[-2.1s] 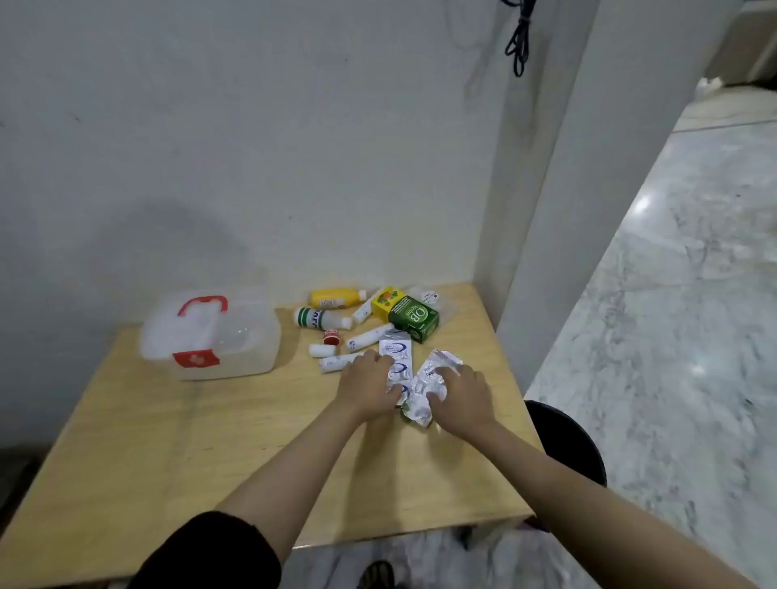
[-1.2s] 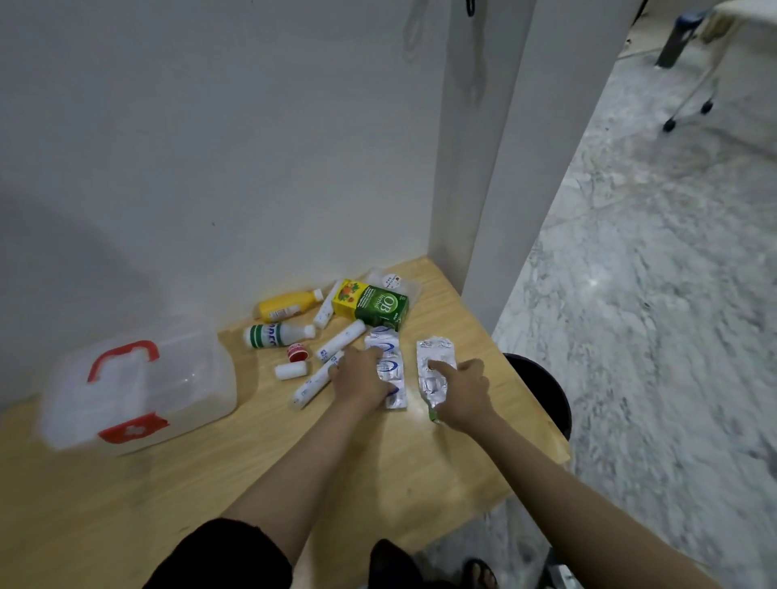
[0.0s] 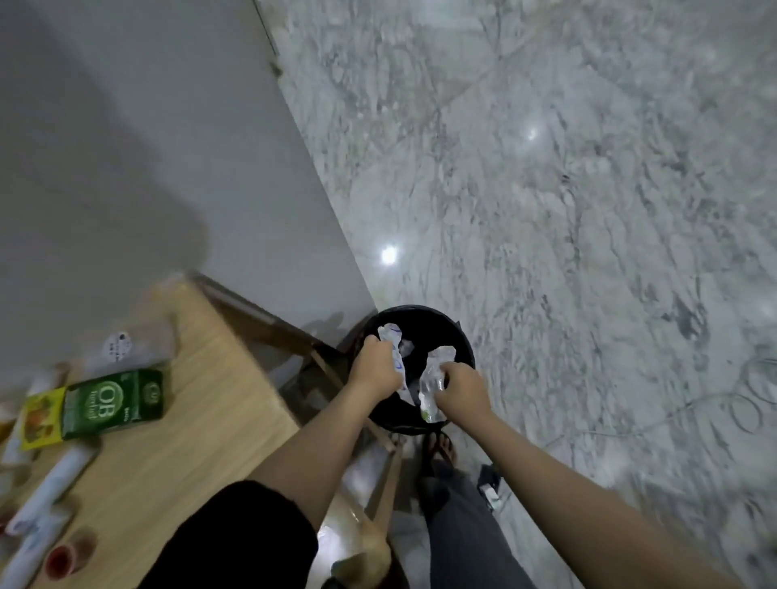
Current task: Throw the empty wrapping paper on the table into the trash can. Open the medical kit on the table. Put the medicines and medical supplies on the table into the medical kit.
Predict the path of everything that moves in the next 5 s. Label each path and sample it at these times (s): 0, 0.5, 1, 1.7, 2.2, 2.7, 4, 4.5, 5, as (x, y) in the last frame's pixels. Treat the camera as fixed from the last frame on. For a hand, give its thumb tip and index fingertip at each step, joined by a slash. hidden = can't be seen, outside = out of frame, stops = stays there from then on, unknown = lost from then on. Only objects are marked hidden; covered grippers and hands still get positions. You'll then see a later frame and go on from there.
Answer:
crumpled white wrapper: (435, 381) (420, 365) (420, 365) hidden hidden hidden hidden hidden hidden
left hand: (396, 374)/(390, 361) (421, 360)/(388, 350) (290, 392)/(261, 349) outside outside outside outside outside outside
right hand: (451, 395)/(451, 391) (444, 367)/(453, 356) (322, 381)/(340, 339) outside outside outside outside outside (43, 475)/(34, 418)

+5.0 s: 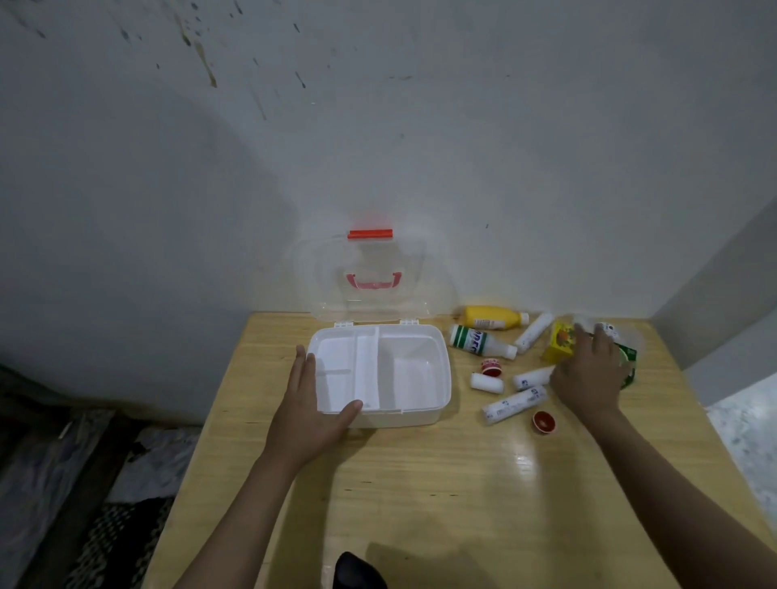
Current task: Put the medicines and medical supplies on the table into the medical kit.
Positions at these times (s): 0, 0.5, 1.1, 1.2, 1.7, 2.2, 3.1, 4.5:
green and yellow medicine box: (580, 349) (577, 351) (439, 345) (421, 350) (396, 355) (391, 361) (392, 372) (392, 372)
clear plastic packet with round label: (616, 334) (616, 334) (616, 334) (616, 334) (616, 334) (616, 334) (604, 333) (392, 356)
right hand: (566, 366)/(578, 334) (577, 378)/(597, 348) (461, 367)/(448, 330) (446, 365)/(428, 333) (409, 370)/(395, 337) (395, 380)/(405, 338) (596, 372)/(611, 338) (389, 371)/(399, 343)

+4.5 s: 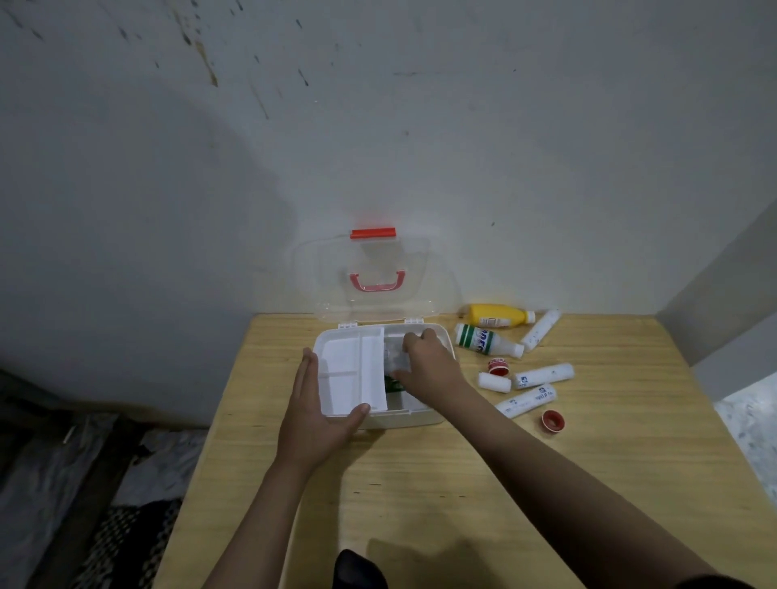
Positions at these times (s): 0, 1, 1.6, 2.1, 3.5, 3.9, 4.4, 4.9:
long white bandage roll: (544, 375) (544, 375) (538, 372) (452, 328) (437, 332) stops
long white bandage roll: (526, 402) (520, 404) (529, 388) (452, 343) (424, 379) (427, 377) (411, 397) (418, 355)
right hand: (395, 372)/(405, 344) (528, 431)/(535, 403) (532, 403)/(541, 387) (464, 345)/(452, 321) (463, 340)/(469, 317) (424, 353)/(419, 345) (424, 397)/(419, 396) (417, 367)/(410, 350)

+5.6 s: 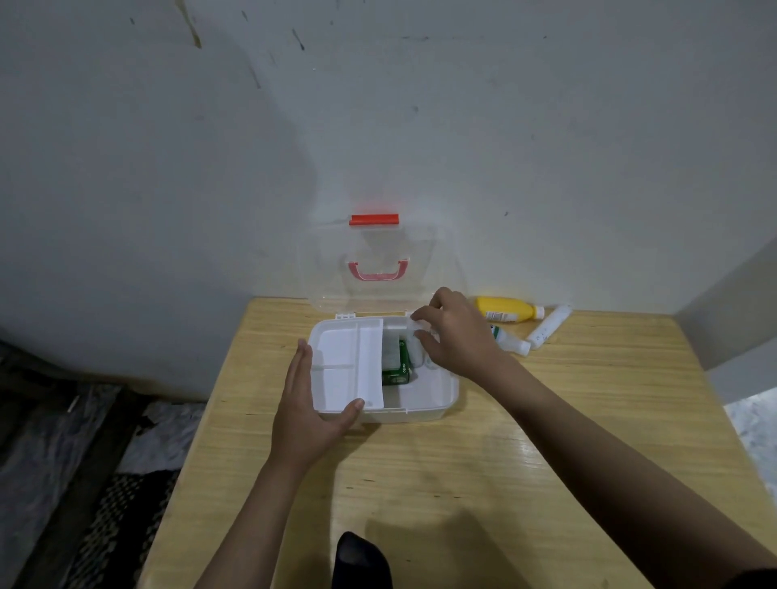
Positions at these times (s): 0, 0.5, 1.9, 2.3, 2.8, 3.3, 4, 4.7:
yellow bottle with white cap: (507, 310) (502, 310) (427, 359) stops
clear bottle with green and white label: (506, 341) (506, 341) (506, 341) (506, 341) (488, 346) (497, 332) (399, 399) (397, 389)
short white gauze roll: (497, 372) (497, 372) (497, 372) (497, 372) (497, 372) (497, 372) (492, 418) (487, 461)
right hand: (422, 332)/(419, 317) (540, 322)/(523, 303) (425, 360)/(422, 341) (476, 357)/(474, 338) (509, 366)/(512, 351) (533, 317)/(542, 303) (391, 392)/(401, 379) (471, 470)/(481, 443)

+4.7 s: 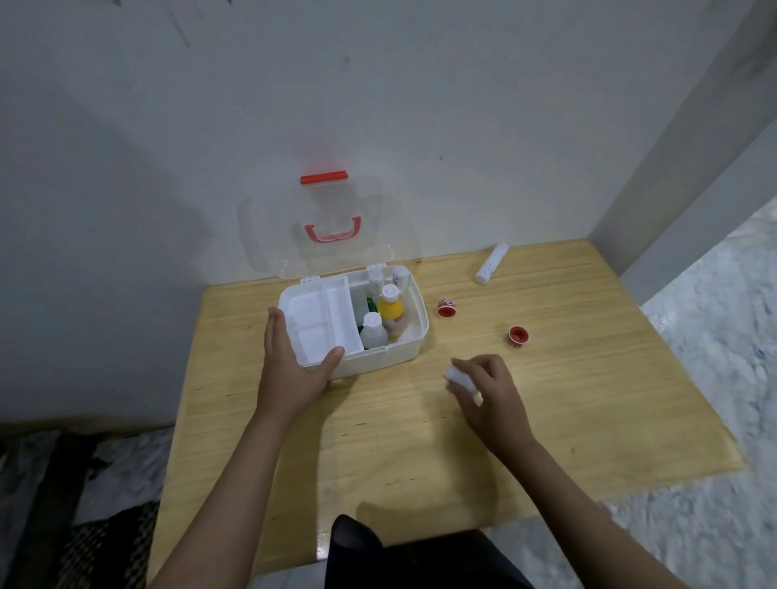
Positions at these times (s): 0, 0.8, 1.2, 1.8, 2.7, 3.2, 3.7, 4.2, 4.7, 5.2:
short white gauze roll: (463, 380) (310, 342) stops
red and white tape roll: (518, 335) (518, 335) (493, 326) (457, 312) (438, 305) (437, 310) (451, 317) (440, 323) (453, 262) (319, 288)
red and white tape roll: (447, 308) (447, 308) (447, 308) (447, 308) (427, 299) (425, 303) (431, 305) (426, 318) (430, 255) (299, 290)
right hand: (451, 388)/(455, 363) (304, 314)/(313, 304) (497, 339)/(508, 317) (439, 314)/(446, 293) (425, 304)/(428, 292) (425, 309)/(419, 295) (436, 321)/(431, 297) (423, 327)/(421, 310) (424, 270)/(429, 244) (297, 305)/(298, 279)

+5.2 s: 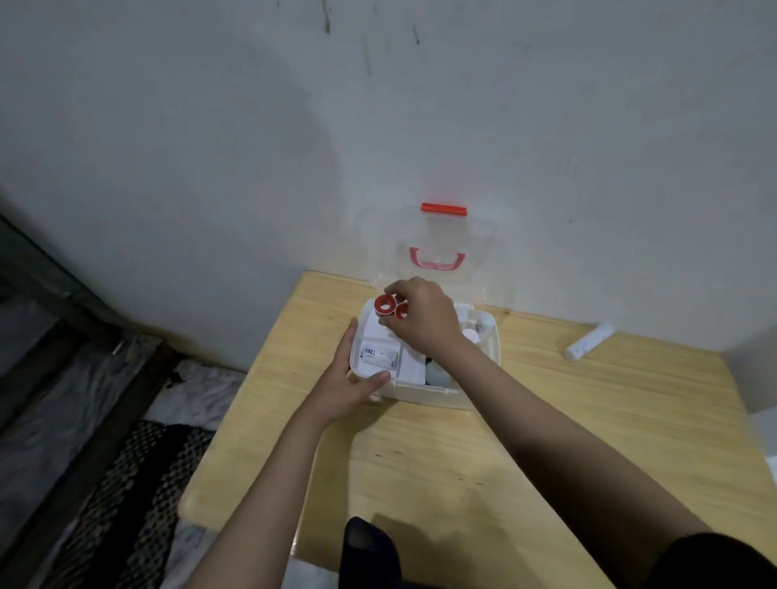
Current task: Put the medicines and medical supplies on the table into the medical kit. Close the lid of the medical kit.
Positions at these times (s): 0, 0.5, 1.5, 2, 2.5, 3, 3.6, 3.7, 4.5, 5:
red and white tape roll: (403, 310) (391, 323) (388, 327) (388, 327) (388, 327) (388, 327) (388, 327) (388, 327) hidden hidden
long white bandage roll: (590, 341) (590, 341) (586, 338) (566, 322) (414, 313) (411, 336) (409, 344) (409, 344) hidden hidden
left hand: (389, 375)/(358, 320) (391, 373)/(359, 318) (396, 373)/(361, 318) (396, 373)/(364, 319) (391, 372)/(361, 319) (389, 374)/(362, 319) (388, 373)/(362, 317) (390, 373)/(363, 318) (366, 341)/(356, 317) (368, 341)/(363, 318)
right hand: (378, 318)/(387, 295) (377, 331)/(387, 301) (570, 334)/(599, 321) (550, 329)/(569, 312) (396, 330)/(407, 314) (416, 325)/(422, 306) (499, 213)/(538, 219) (502, 218)/(527, 228) (443, 364)/(483, 345) (420, 392)/(463, 344)

